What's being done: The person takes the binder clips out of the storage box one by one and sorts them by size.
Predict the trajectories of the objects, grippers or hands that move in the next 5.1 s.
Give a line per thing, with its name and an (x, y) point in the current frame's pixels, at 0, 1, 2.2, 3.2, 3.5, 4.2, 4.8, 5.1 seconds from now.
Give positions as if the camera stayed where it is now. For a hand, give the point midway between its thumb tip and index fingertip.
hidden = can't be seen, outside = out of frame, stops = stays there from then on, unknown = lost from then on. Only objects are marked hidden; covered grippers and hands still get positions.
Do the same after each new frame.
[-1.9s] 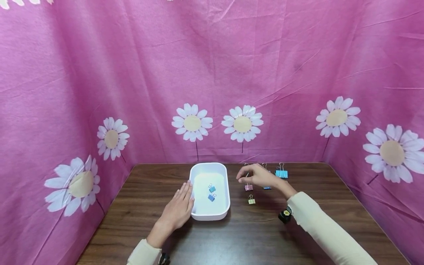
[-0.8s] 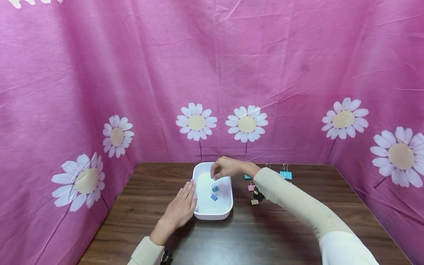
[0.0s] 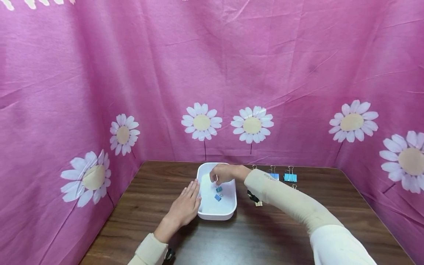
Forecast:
small teal binder clip: (219, 189) hidden (225, 180) (236, 174) (241, 176) (256, 183) (271, 192) (275, 197)
right hand: (219, 187) (224, 187) (227, 183) (240, 176) (247, 177) (264, 184) (279, 195) (284, 200)

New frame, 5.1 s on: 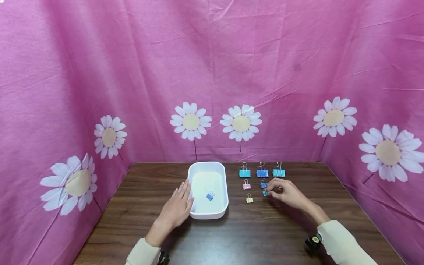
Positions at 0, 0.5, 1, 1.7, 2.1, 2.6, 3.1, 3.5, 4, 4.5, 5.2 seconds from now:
right hand: (274, 195) (274, 200) (277, 198) (273, 197) (274, 191) (263, 187) (247, 181) (233, 180) (220, 183) (211, 188) (212, 194)

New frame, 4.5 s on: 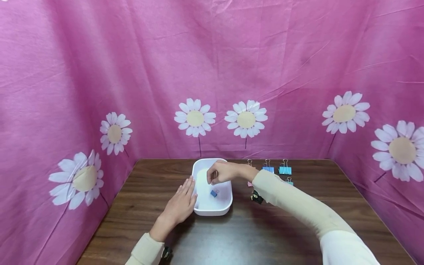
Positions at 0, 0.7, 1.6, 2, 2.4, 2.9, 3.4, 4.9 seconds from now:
small blue binder clip: (214, 194) (214, 194) (212, 189) (211, 187) (214, 185) (218, 182) (223, 180) (253, 180)
right hand: (215, 186) (216, 191) (218, 197) (214, 194) (216, 190) (221, 185) (227, 180) (260, 181)

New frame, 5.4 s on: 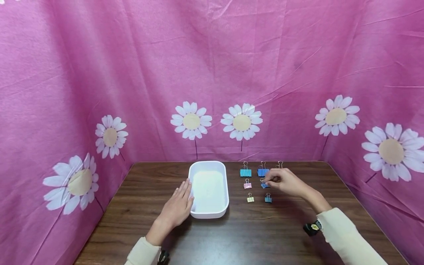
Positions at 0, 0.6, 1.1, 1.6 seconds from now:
small blue binder clip: (264, 185) (279, 191) (285, 196) (285, 199)
right hand: (271, 186) (287, 191) (294, 197) (294, 200)

